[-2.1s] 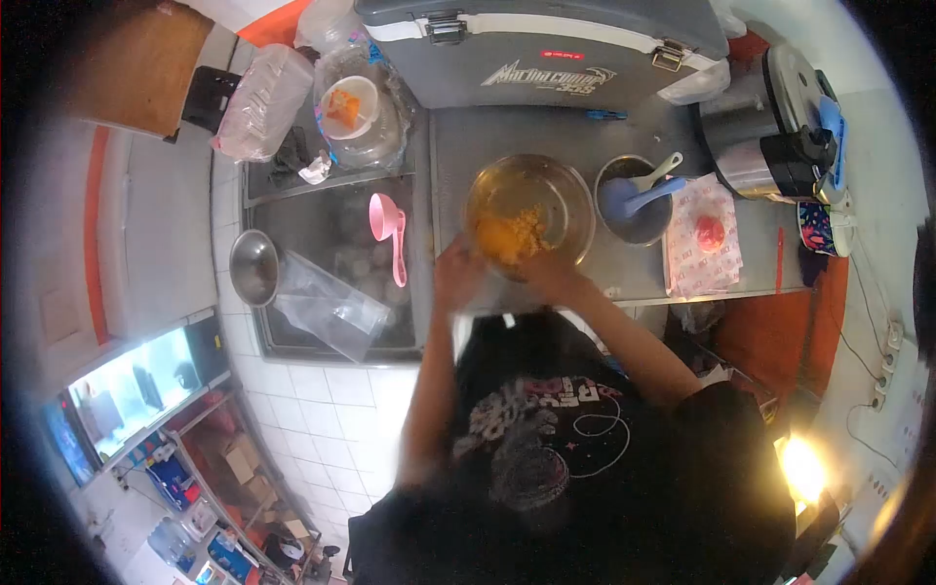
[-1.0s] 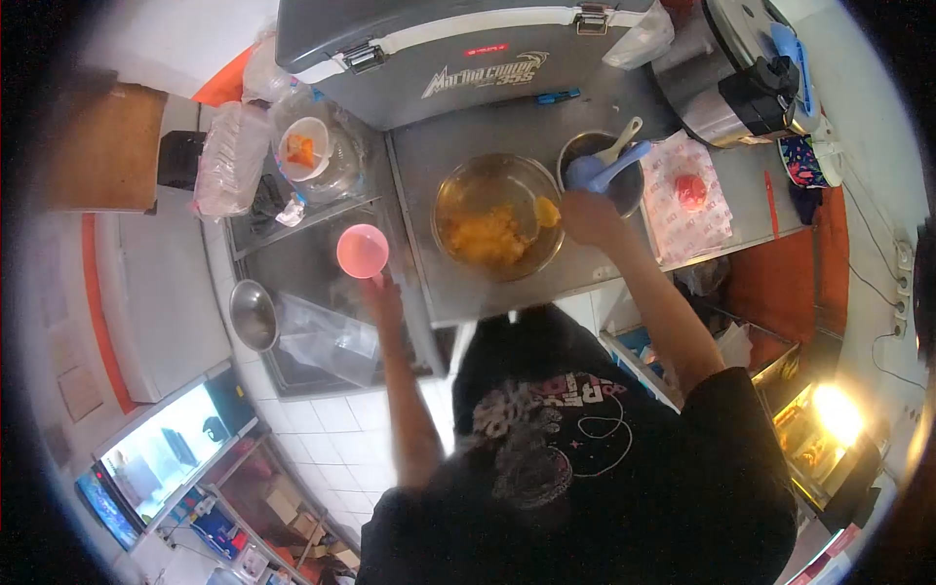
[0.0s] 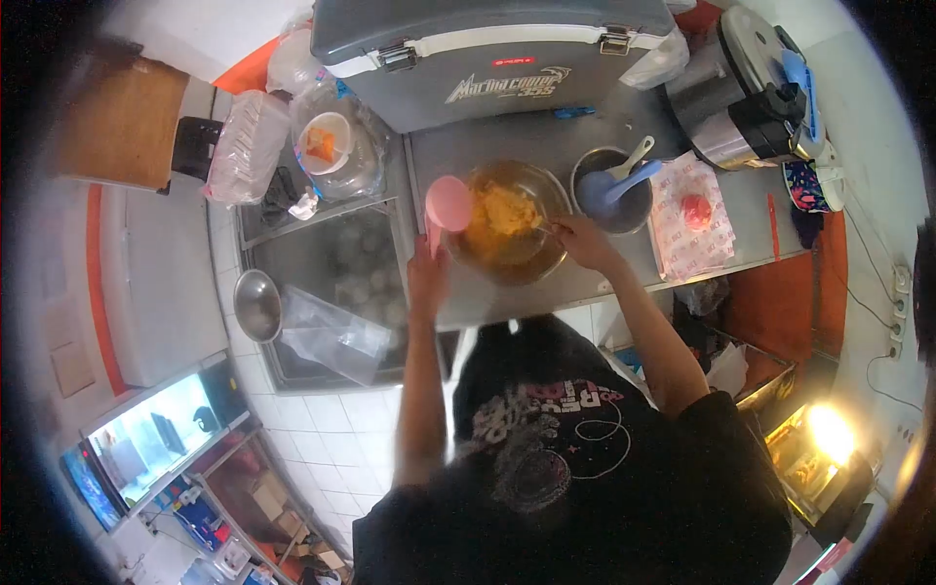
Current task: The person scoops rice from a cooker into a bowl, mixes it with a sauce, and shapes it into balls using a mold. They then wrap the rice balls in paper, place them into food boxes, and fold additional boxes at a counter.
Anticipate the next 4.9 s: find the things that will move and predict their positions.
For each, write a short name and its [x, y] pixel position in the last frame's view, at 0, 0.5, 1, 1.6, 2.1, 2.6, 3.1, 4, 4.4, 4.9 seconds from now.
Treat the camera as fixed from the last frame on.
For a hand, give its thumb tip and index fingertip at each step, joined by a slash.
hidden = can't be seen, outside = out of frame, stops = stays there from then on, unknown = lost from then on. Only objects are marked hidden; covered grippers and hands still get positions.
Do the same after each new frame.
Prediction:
pink plastic scoop mold: [446, 208] [506, 215] [449, 208] [433, 206] [443, 207] [448, 207] [449, 207] [519, 231] [512, 239] [467, 225]
small serving spoon: [537, 225] [534, 230] [547, 212] [509, 250] [522, 218] [528, 262] [502, 248] [530, 250] [546, 251] [563, 223]
orange seasoned rice portion: [500, 212] [509, 209] [450, 200] [433, 198] [442, 199] [446, 201] [450, 198] [524, 223] [515, 230] [472, 217]
left hand: [440, 248]/[428, 233] [501, 249]/[501, 242] [455, 249]/[445, 245] [451, 242]/[442, 237] [449, 246]/[452, 244] [448, 242]/[452, 242] [451, 244]/[455, 242] [514, 265]/[509, 272] [500, 267]/[498, 263] [466, 269]/[450, 258]
right hand: [552, 230]/[553, 230] [551, 254]/[542, 243] [554, 219]/[548, 205] [518, 258]/[517, 247] [537, 237]/[539, 230] [543, 274]/[543, 267] [523, 262]/[522, 256] [546, 282]/[538, 259] [563, 281]/[549, 259] [559, 237]/[557, 218]

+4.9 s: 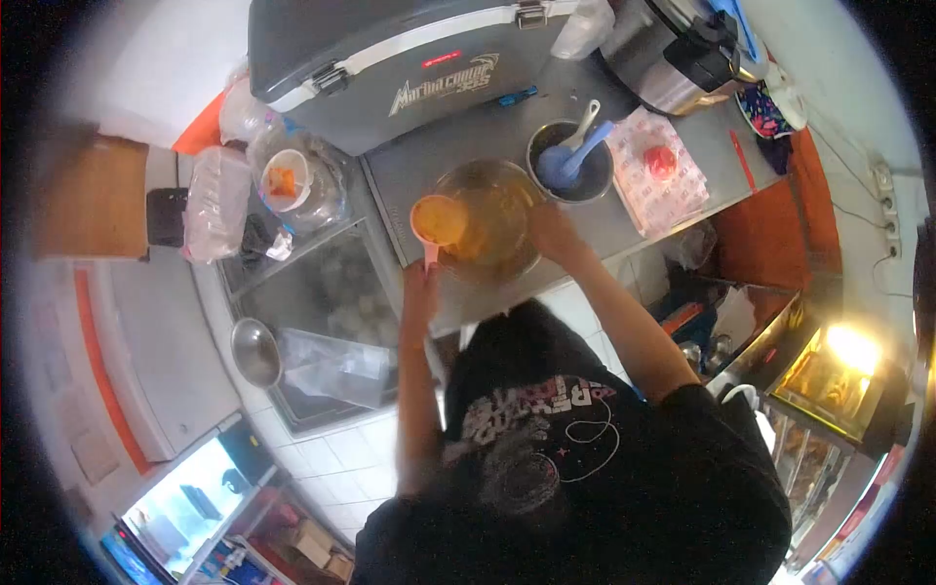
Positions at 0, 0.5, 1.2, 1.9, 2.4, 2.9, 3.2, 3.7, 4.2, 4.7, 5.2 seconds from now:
pink plastic scoop mold: [436, 227] [429, 219] [416, 225] [420, 225] [423, 226] [417, 219] [409, 213] [462, 226] [468, 226] [478, 223] [476, 219]
small serving spoon: [525, 200] [492, 231] [492, 221] [497, 261] [514, 249] [477, 243] [494, 234] [491, 228] [486, 239] [506, 225] [506, 217]
orange seasoned rice portion: [440, 219] [431, 212] [416, 218] [420, 217] [424, 218] [417, 211] [412, 206] [471, 216] [474, 218] [483, 215] [479, 210]
left hand: [445, 271]/[428, 263] [432, 254]/[432, 247] [419, 263]/[418, 254] [419, 264]/[419, 254] [426, 264]/[424, 256] [418, 261]/[424, 256] [411, 257]/[411, 250] [477, 267]/[471, 250] [468, 265]/[462, 245] [476, 258]/[475, 257] [480, 256]/[479, 254]
right hand: [524, 215]/[519, 197] [488, 240]/[486, 229] [513, 246]/[513, 241] [519, 268]/[516, 261] [531, 239]/[534, 235] [490, 244]/[490, 237] [509, 242]/[512, 243] [513, 263]/[504, 238] [525, 267]/[503, 250] [538, 251]/[515, 235] [530, 239]/[511, 220]

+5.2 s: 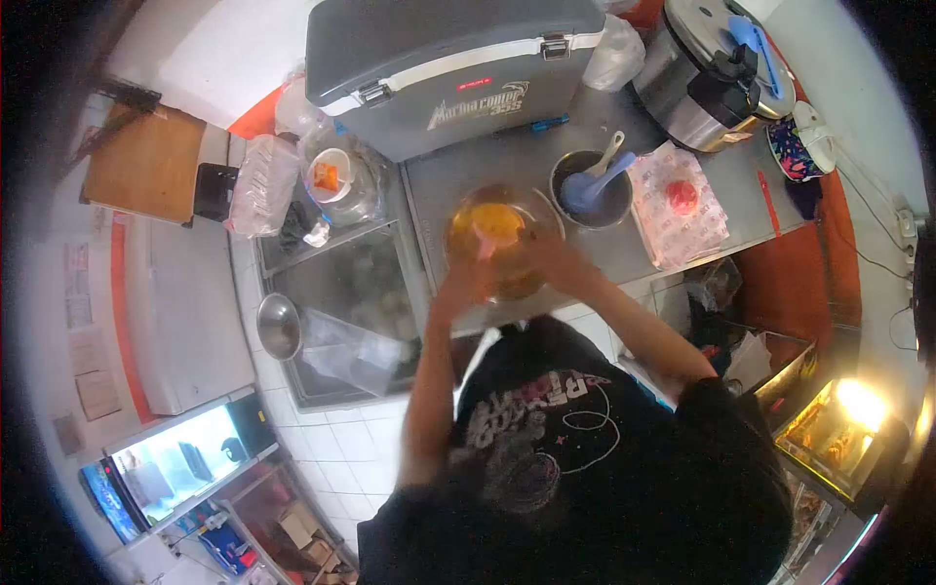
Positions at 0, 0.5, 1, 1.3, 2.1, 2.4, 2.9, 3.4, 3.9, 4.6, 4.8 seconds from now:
pink plastic scoop mold: [493, 231] [463, 236] [450, 227] stops
small serving spoon: [519, 233] [524, 212] [500, 233] [506, 221] [513, 265] [505, 271] [524, 252] [524, 234] [511, 266] [498, 278] [501, 272]
orange seasoned rice portion: [496, 224] [466, 229] [450, 221] stops
left hand: [491, 265]/[492, 264] [466, 274]/[463, 280] [448, 260]/[454, 263] [443, 264]/[452, 270] [444, 262]/[453, 269] [442, 259]/[448, 263] [441, 262]/[448, 263] [438, 265]/[442, 259] [449, 267]/[458, 265] stops
right hand: [539, 255]/[524, 236] [538, 228]/[528, 206] [518, 235]/[509, 231] [524, 234]/[524, 217] [530, 277]/[526, 262] [513, 267]/[506, 259] [541, 264]/[534, 251] [524, 244]/[528, 234] [513, 270]/[515, 267] [509, 282]/[507, 280] [511, 273]/[511, 275]

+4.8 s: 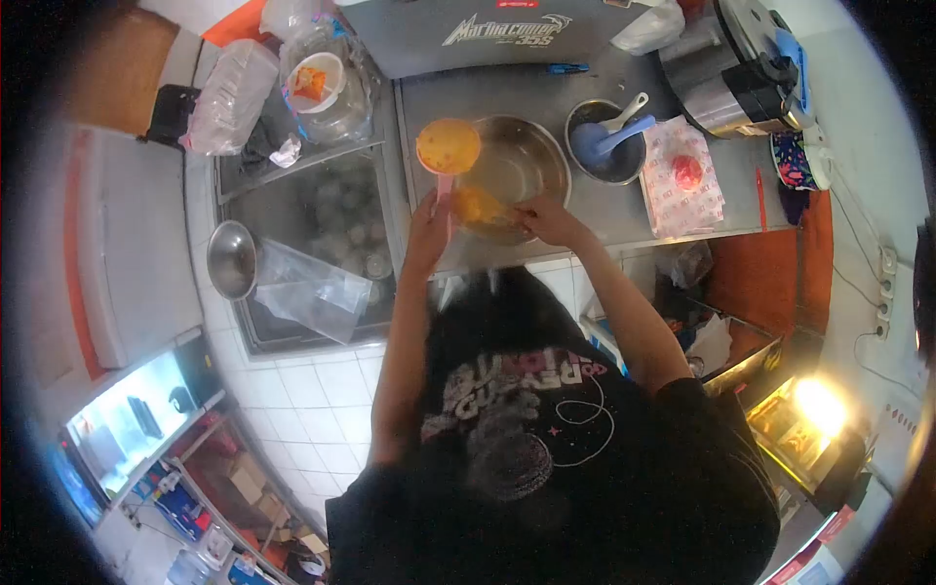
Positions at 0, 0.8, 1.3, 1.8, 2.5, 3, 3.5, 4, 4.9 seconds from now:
pink plastic scoop mold: [448, 155] [495, 170] [476, 183] [478, 178] [540, 174] stops
small serving spoon: [494, 214] [526, 190] [516, 166] [497, 227] stops
orange seasoned rice portion: [448, 146] [498, 164] [480, 176] [478, 171] [538, 168] [530, 167] stops
left hand: [444, 195]/[450, 193] [481, 207]/[474, 213] [465, 217]/[459, 231] [471, 215]/[473, 238] [536, 193]/[512, 206] [546, 209]/[512, 200] [648, 215]/[638, 202] [647, 189]/[639, 191] [656, 184]/[646, 185]
right hand: [516, 215]/[514, 217] [546, 216]/[537, 190] [544, 208]/[539, 193] [630, 194]/[627, 189] [683, 208]/[676, 203] [682, 209]/[677, 205] [648, 223]/[660, 192] [652, 217]/[653, 205] [660, 187]/[665, 175]

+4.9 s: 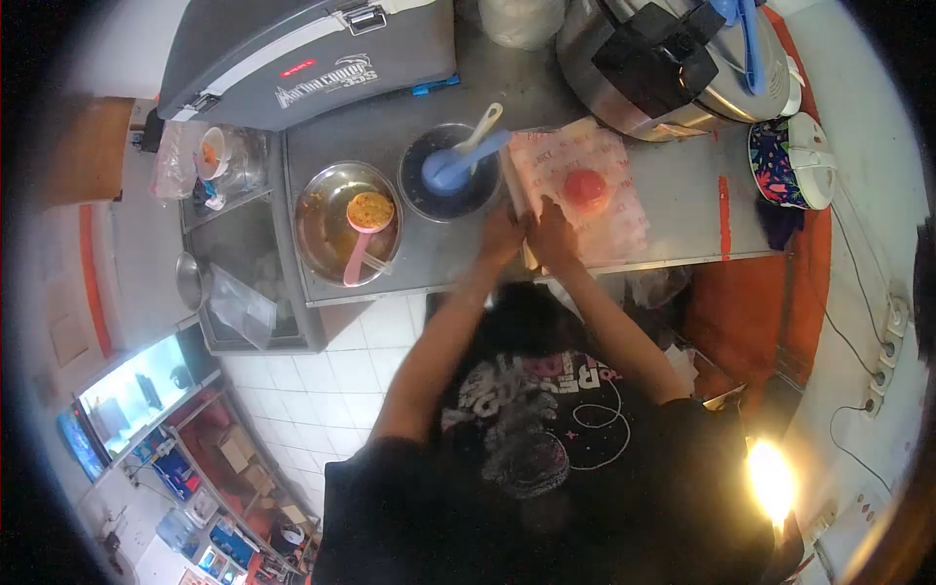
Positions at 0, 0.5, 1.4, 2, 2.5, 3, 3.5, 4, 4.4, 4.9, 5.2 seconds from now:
plain wrapping paper sheet: [522, 219] [529, 232] [472, 228] [371, 289] [340, 331] [440, 230] [539, 238] [578, 198] [562, 201] stops
red ball in clear plastic: [585, 189] [585, 189] [585, 189] [585, 189] [585, 189] [585, 189] [581, 187] [713, 250] [669, 209] [657, 201] [658, 204]
stack of pink printed wrappers: [581, 196] [586, 196] [577, 195] [626, 204] stops
left hand: [524, 212]/[516, 212] [536, 208]/[532, 194] [445, 280]/[447, 270] [331, 328]/[325, 311] [277, 332]/[266, 317] [333, 266]/[324, 243] [486, 232]/[477, 213] [539, 211]/[532, 194] [523, 219]/[506, 201] [366, 265]/[341, 252] [361, 259]/[362, 254]
right hand: [530, 216]/[547, 198] [537, 217]/[544, 203] [525, 205]/[534, 184] [534, 173]/[535, 164] [637, 235]/[629, 232] [717, 316]/[720, 308] [579, 195]/[598, 171] [717, 245]/[732, 246] [661, 205]/[691, 196] [635, 202]/[653, 183] [484, 213]/[478, 192]

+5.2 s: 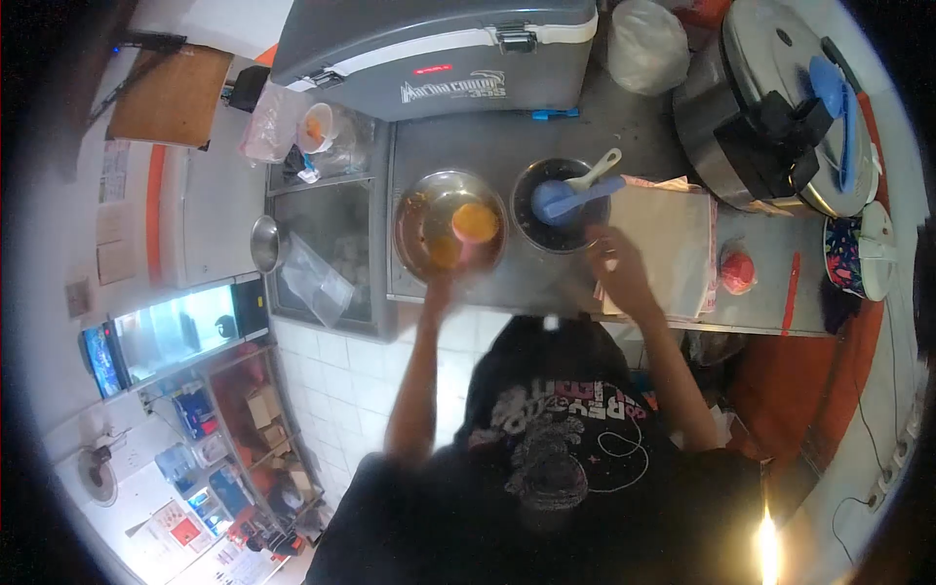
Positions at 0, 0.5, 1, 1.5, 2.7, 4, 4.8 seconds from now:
pink plastic scoop mold: [472, 228] [501, 227] [689, 254] [666, 256] [431, 238] stops
plain wrapping paper sheet: [661, 249] [661, 249] [661, 249] [661, 249] [655, 270] [642, 252] [647, 249]
orange seasoned rice portion: [474, 222] [501, 221] [680, 244] [660, 247] [665, 253] stops
left hand: [458, 268]/[459, 262] [482, 288]/[486, 290] [502, 314]/[509, 310] [469, 295]/[477, 285] [598, 321]/[605, 311] [611, 296]/[613, 288] [629, 289]/[623, 282]
right hand: [593, 256]/[591, 235] [484, 276]/[479, 274] [682, 295]/[700, 281] [656, 305]/[676, 277] [645, 331]/[649, 327] [666, 315]/[669, 303] [667, 300]/[667, 298]

